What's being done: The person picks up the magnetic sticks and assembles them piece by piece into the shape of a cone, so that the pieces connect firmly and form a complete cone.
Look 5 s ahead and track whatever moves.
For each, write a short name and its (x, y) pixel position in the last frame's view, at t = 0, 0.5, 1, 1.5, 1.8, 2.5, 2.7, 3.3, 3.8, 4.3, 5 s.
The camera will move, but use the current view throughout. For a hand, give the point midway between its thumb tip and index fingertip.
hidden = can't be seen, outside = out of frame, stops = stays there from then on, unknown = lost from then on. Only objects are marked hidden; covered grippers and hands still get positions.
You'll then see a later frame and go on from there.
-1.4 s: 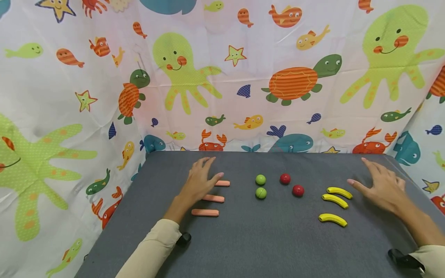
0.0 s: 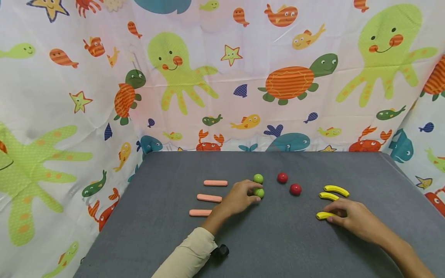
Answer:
yellow curved magnetic stick: (329, 216) (325, 215) (311, 213) (298, 218) (297, 221) (297, 225) (297, 225) (298, 228) (283, 235) (276, 235) (273, 232)
green magnetic ball: (259, 193) (259, 197) (265, 202) (273, 209) (276, 213) (279, 216) (279, 216) (280, 216) (281, 215) (283, 221) (285, 224)
left hand: (263, 192) (264, 194) (271, 203) (278, 209) (281, 212) (282, 214) (280, 214) (281, 225) (280, 235) (275, 236) (278, 226)
right hand: (324, 215) (321, 215) (306, 213) (295, 218) (292, 219) (292, 223) (292, 223) (281, 214) (279, 216) (281, 220) (283, 223)

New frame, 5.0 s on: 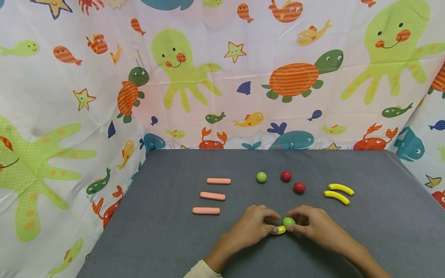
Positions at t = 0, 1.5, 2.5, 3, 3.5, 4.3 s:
yellow curved magnetic stick: (338, 196) (333, 199) (324, 206) (307, 210) (299, 211) (299, 212)
right hand: (286, 221) (331, 198) (320, 203) (303, 206) (296, 206) (296, 206)

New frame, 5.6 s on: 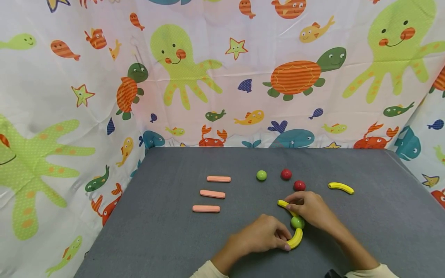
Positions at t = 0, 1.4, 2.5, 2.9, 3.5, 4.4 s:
green magnetic ball: (261, 175) (261, 175) (264, 180) (262, 185) (261, 188) (268, 197)
left hand: (291, 244) (274, 188) (268, 180) (268, 185) (266, 188) (273, 196)

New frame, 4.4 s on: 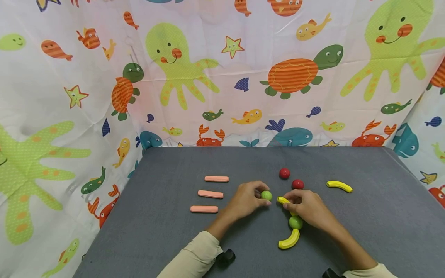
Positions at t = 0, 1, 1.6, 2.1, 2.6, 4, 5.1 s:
yellow curved magnetic stick: (291, 241) (289, 241) (289, 240) (286, 242) (272, 236) (256, 207) (255, 197)
yellow curved magnetic stick: (289, 205) (288, 205) (288, 210) (292, 212) (296, 218) (282, 226) (263, 225)
green magnetic ball: (296, 222) (293, 222) (293, 223) (294, 226) (287, 231) (266, 220) (252, 210)
green magnetic ball: (266, 196) (271, 199) (270, 199) (274, 199) (286, 201) (295, 214) (282, 224)
left hand: (271, 196) (272, 199) (287, 235) (283, 240) (268, 230) (258, 196) (262, 191)
right hand: (284, 202) (281, 202) (272, 196) (276, 197) (284, 199) (292, 212) (282, 223)

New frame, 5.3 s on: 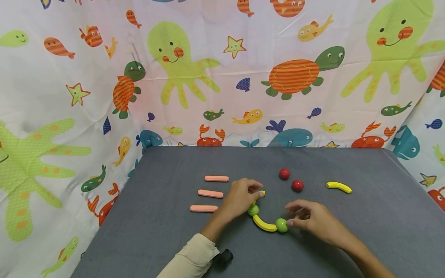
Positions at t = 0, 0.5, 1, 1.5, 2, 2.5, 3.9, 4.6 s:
yellow curved magnetic stick: (339, 185) (339, 185) (339, 185) (337, 185) (336, 189) (337, 194) (299, 206) (294, 210)
left hand: (265, 191) (282, 212) (286, 223) (286, 225) (286, 225) (286, 224) (286, 221) (286, 221)
right hand: (286, 214) (302, 186) (319, 176) (329, 180) (331, 185) (332, 190) (296, 199) (292, 203)

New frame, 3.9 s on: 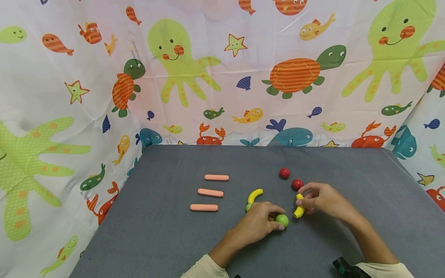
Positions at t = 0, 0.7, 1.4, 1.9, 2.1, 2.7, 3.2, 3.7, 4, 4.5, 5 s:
yellow curved magnetic stick: (254, 195) (253, 194) (253, 196) (258, 199) (259, 206) stops
yellow curved magnetic stick: hidden hidden (264, 223) (271, 228) (280, 231) stops
green magnetic ball: (249, 207) (248, 207) (254, 211) (257, 214) (264, 221) stops
green magnetic ball: (282, 221) (282, 221) (282, 220) (289, 224) (295, 223) stops
left hand: (286, 220) (286, 220) (267, 196) (259, 196) (262, 202) (265, 203) (265, 202) (271, 190) (277, 176) (286, 170) (289, 174)
right hand: (297, 198) (292, 202) (294, 205) (293, 207) (294, 204) (289, 202) stops

